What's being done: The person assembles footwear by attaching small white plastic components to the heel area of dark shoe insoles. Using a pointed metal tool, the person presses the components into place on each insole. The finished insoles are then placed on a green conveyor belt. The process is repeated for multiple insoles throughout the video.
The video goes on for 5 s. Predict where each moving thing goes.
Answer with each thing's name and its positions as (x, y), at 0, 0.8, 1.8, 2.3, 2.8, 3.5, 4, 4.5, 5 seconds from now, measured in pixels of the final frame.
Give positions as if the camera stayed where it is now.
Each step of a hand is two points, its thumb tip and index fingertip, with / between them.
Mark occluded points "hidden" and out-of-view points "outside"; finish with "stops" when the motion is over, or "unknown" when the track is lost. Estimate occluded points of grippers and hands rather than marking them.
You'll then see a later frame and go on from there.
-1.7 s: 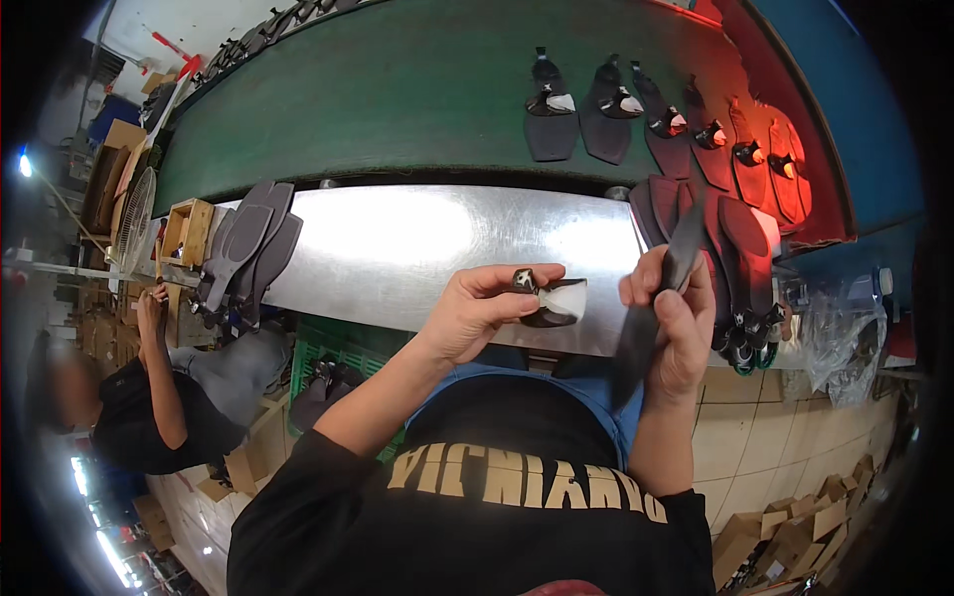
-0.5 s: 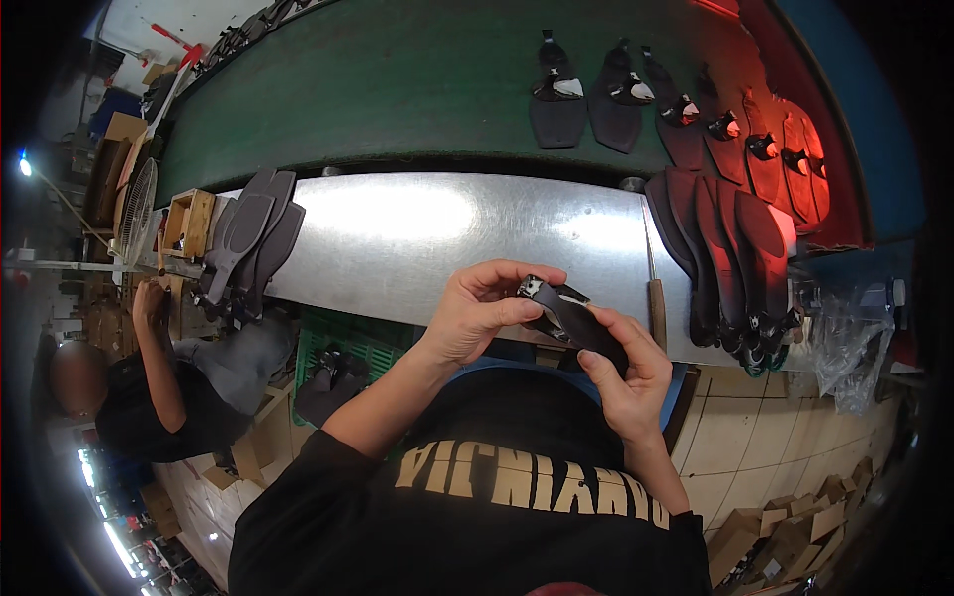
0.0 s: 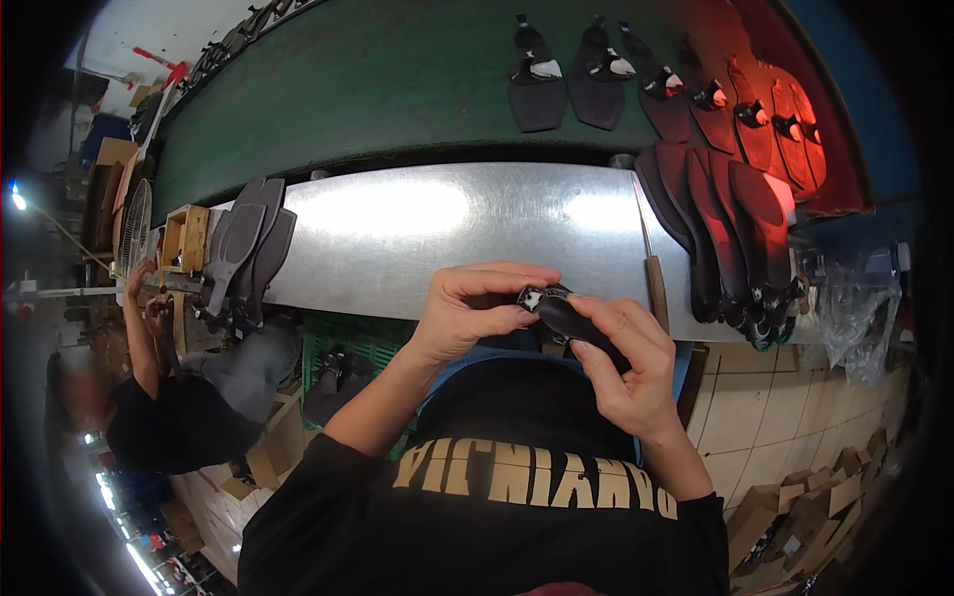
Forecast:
black and white shoe heel: (537, 304) (553, 302) (552, 304) (553, 297) (538, 309) (538, 332) (529, 338) (388, 278) (477, 304)
dark shoe sole: (578, 325) (588, 327) (582, 344) (576, 335) (577, 328) (565, 349) (563, 358) (493, 217) (553, 235)
wooden-handled metal awl: (653, 265) (653, 265) (653, 265) (653, 265) (653, 265) (653, 265) (653, 265) (649, 246) (535, 327)
left hand: (525, 319)/(539, 282) (527, 313)/(558, 277) (539, 316)/(564, 289) (539, 311)/(565, 282) (529, 286)/(560, 277) (539, 316)/(559, 319) (538, 329)/(551, 328) (389, 250)/(410, 231) (475, 263)/(500, 266)
right hand: (584, 343)/(582, 300) (581, 337)/(584, 295) (567, 355)/(568, 328) (562, 342)/(570, 327) (575, 330)/(578, 310) (567, 336)/(577, 336) (561, 341)/(566, 334) (665, 252)/(678, 221) (553, 341)/(546, 296)

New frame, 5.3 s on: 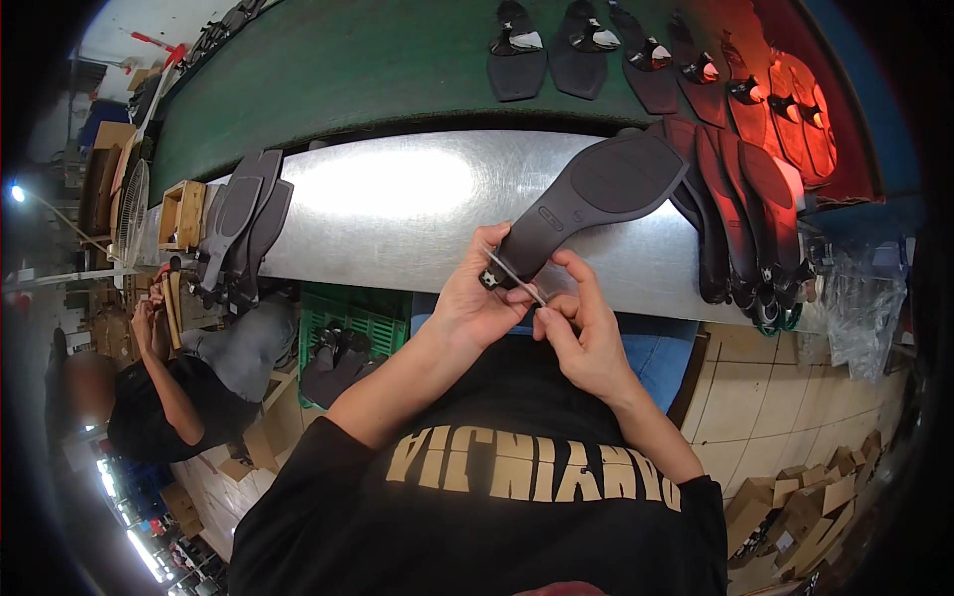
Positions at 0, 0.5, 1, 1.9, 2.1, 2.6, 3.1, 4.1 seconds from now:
black and white shoe heel: (493, 277) (480, 289) (490, 281) (495, 287) (497, 286) (497, 297) (541, 268) hidden
dark shoe sole: (589, 197) (574, 218) (599, 245) (469, 128) (503, 144) (540, 175) (563, 152) (784, 211)
wooden-handled metal awl: (534, 298) (558, 279) (553, 289) (545, 284) (542, 282) (534, 313) (570, 271) (814, 243)
left hand: (497, 227)/(516, 235) (464, 224)/(500, 244) (425, 212)/(511, 253) (461, 194)/(500, 239) (457, 197)/(515, 231) (469, 192)/(533, 248) (488, 168)/(570, 208) (476, 49)/(460, 34)
right hand: (548, 314)/(553, 254) (561, 301)/(545, 259) (557, 301)/(521, 275) (560, 304)/(560, 300) (552, 303)/(555, 302) (546, 329)/(552, 333) (544, 296)/(549, 254) (805, 270)/(811, 259)

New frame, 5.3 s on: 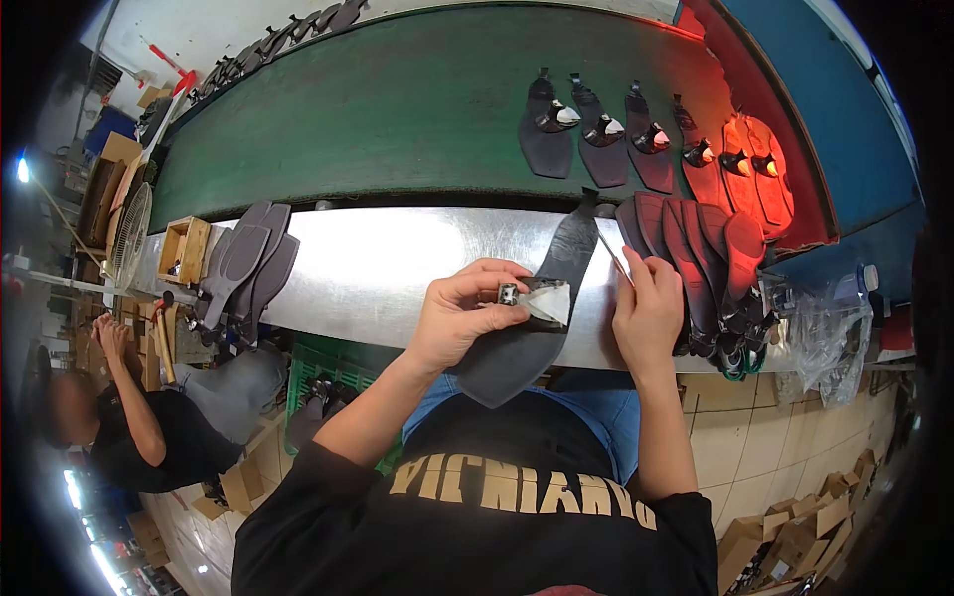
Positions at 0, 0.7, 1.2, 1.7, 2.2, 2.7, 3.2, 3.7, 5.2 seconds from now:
black and white shoe heel: (537, 301) (531, 333) (520, 330) (515, 332) (519, 349) (523, 367) (531, 340) (530, 336) (511, 362)
dark shoe sole: (522, 331) (570, 333) (563, 350) (561, 354) (557, 366) (564, 380) (565, 367) (574, 369) (559, 379)
wooden-handled metal awl: (622, 265) (630, 300) stops
left hand: (519, 316)/(523, 289) (514, 332)/(523, 301) (510, 334)/(522, 302) (508, 339)/(520, 308) (505, 361)/(525, 329) (491, 371)/(526, 352) (506, 351)/(535, 316) (513, 348)/(543, 318) (511, 340)/(531, 342)
right hand: (620, 279)/(624, 257) (568, 370)/(589, 352) (559, 373)/(567, 332) (557, 373)/(561, 333) (556, 379)/(555, 342) (549, 388)/(549, 353) (554, 371)/(551, 348) (547, 379)/(547, 359) (541, 363)/(556, 362)

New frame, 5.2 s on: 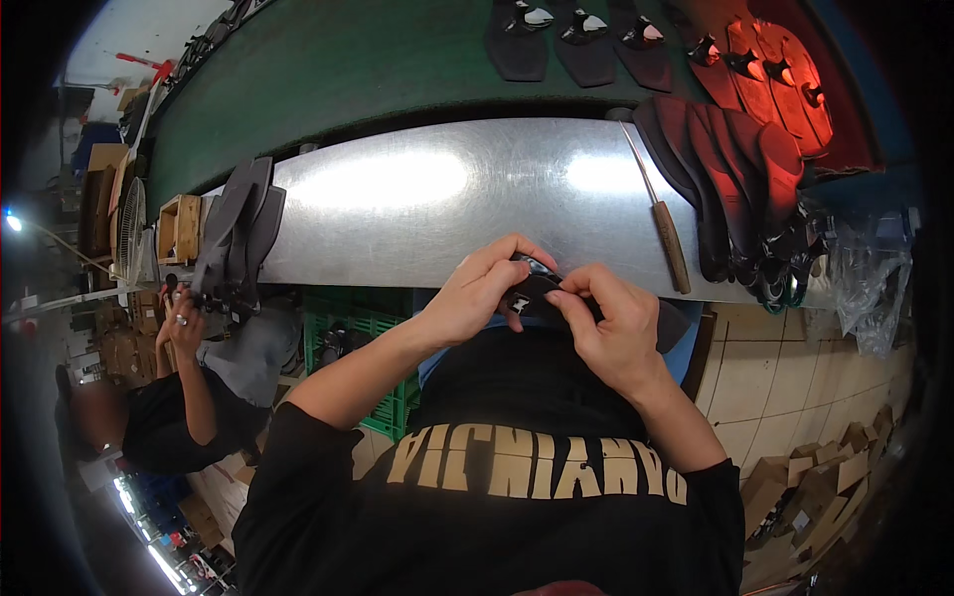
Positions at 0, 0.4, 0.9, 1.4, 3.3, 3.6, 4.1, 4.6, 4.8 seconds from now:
black and white shoe heel: (525, 292) (513, 301) (412, 248) (476, 250) (509, 282) (521, 287) (533, 264) (507, 259) (500, 264)
dark shoe sole: (581, 310) (560, 320) (493, 162) (525, 172) (574, 196) (561, 190) (579, 185) (577, 179) (584, 182)
wooden-handled metal awl: (660, 215) (660, 215) (655, 194) (541, 274) (603, 250) (604, 251) (615, 242) (543, 282) (549, 276)
left hand: (523, 266)/(547, 267) (526, 285)/(537, 281) (415, 221)/(442, 198) (467, 218)/(503, 218) (533, 237)/(553, 228) (530, 239)/(544, 225) (520, 226)/(552, 232) (515, 214)/(540, 224) (514, 210)/(537, 228)
right hand: (559, 293)/(576, 291) (550, 301)/(561, 297) (667, 195)/(676, 161) (562, 287)/(550, 240) (573, 260)/(571, 264) (565, 261)/(566, 267) (580, 239)/(577, 243) (555, 296)/(561, 234) (563, 287)/(559, 241)

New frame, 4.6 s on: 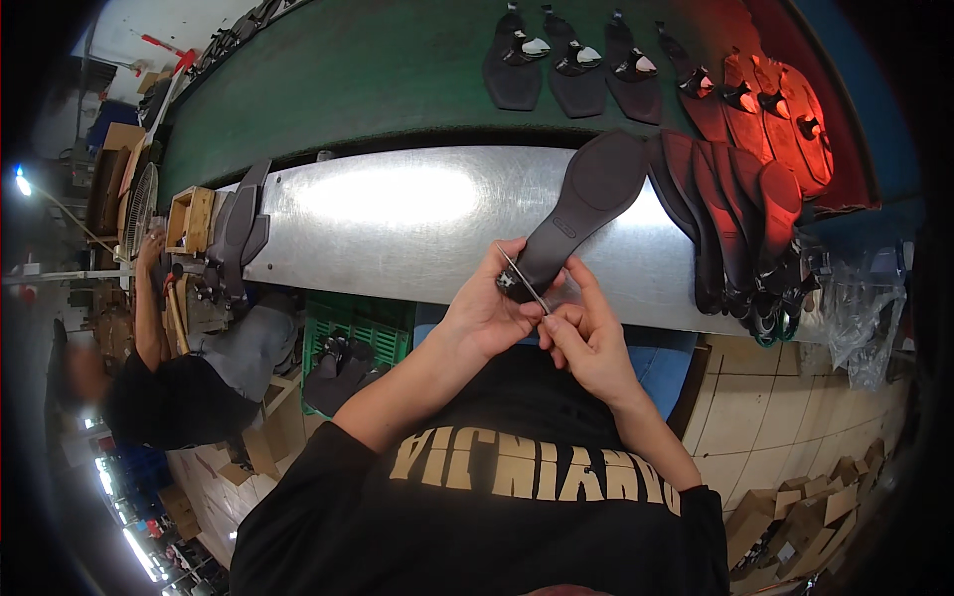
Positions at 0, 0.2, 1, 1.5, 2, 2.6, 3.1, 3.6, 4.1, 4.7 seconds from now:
black and white shoe heel: (510, 282) (503, 286) (502, 282) (496, 285) (515, 299) (495, 297) (510, 276) (557, 285) (576, 257) (580, 276)
dark shoe sole: (581, 209) (588, 212) (615, 248) (620, 255) (533, 162) (508, 179) (490, 163) (528, 197) (452, 186) (471, 181)
wooden-handled metal awl: (543, 305) (549, 300) (546, 305) (537, 307) (554, 273) (528, 310) (553, 286) (623, 257) (567, 299) (591, 301)
left hand: (521, 238)/(543, 250) (520, 234)/(540, 253) (492, 204)/(516, 244) (465, 199)/(507, 250) (490, 201)/(538, 228) (458, 192)/(530, 232) (459, 175)/(541, 199) (534, 243)/(565, 227) (546, 279)/(533, 199) (553, 284)/(541, 203)
right hand: (554, 319)/(563, 261) (561, 311)/(561, 267) (552, 312)/(538, 283) (551, 325)/(544, 313) (567, 289)/(559, 258) (541, 329)/(544, 324) (538, 319)/(540, 270) (580, 267)/(575, 241) (571, 304)/(571, 249) (591, 297)/(569, 278)

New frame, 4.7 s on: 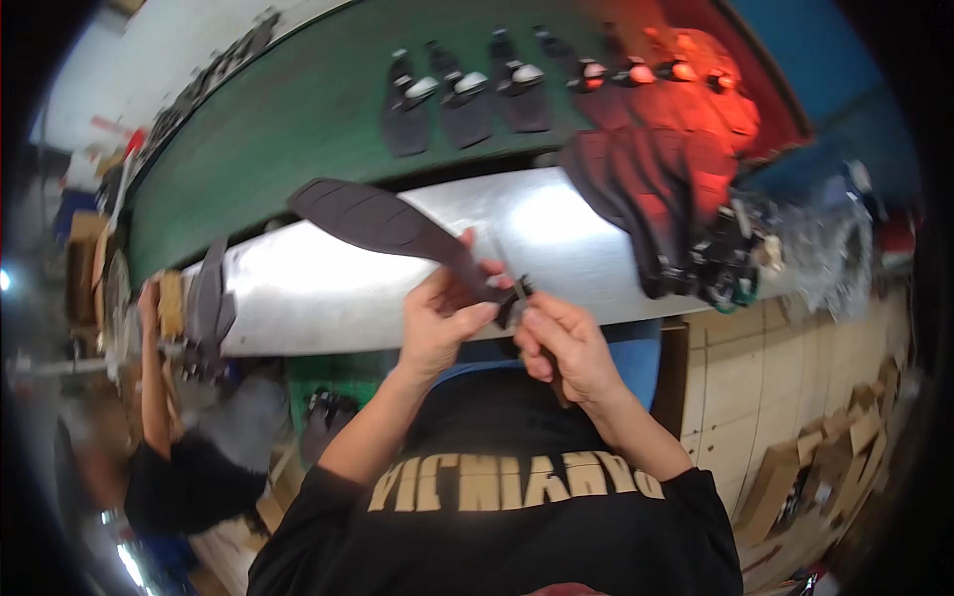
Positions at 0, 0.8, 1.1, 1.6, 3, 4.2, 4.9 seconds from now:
black and white shoe heel: (516, 295) (612, 266) (601, 240) (583, 246) hidden hidden hidden
dark shoe sole: (395, 231) (631, 191) (626, 181) (626, 132) hidden hidden hidden
black and white shoe heel: (413, 91) (413, 91) (413, 91) (413, 91) (413, 91) (363, 94) (466, 280)
dark shoe sole: (404, 116) (404, 116) (404, 116) (404, 116) (404, 116) (394, 124) (603, 292)
wooden-handled metal awl: (531, 316) (746, 179) (735, 182) (754, 169) (683, 461) (660, 200) (614, 259)
stack of dark heeled soles: (659, 206) (659, 206) (656, 209) (637, 163) (635, 404) hidden hidden
left hand: (490, 309)/(466, 235) (602, 210)/(610, 238) (626, 183)/(625, 205) (653, 179)/(643, 180) (576, 305)/(575, 245) (385, 98)/(374, 91) (456, 290)/(467, 255)
right hand: (528, 312)/(505, 299) (712, 182)/(725, 224) (690, 182)/(698, 211) (696, 178)/(682, 152) (672, 454)/(674, 460) (663, 228)/(666, 202) (576, 255)/(587, 221)

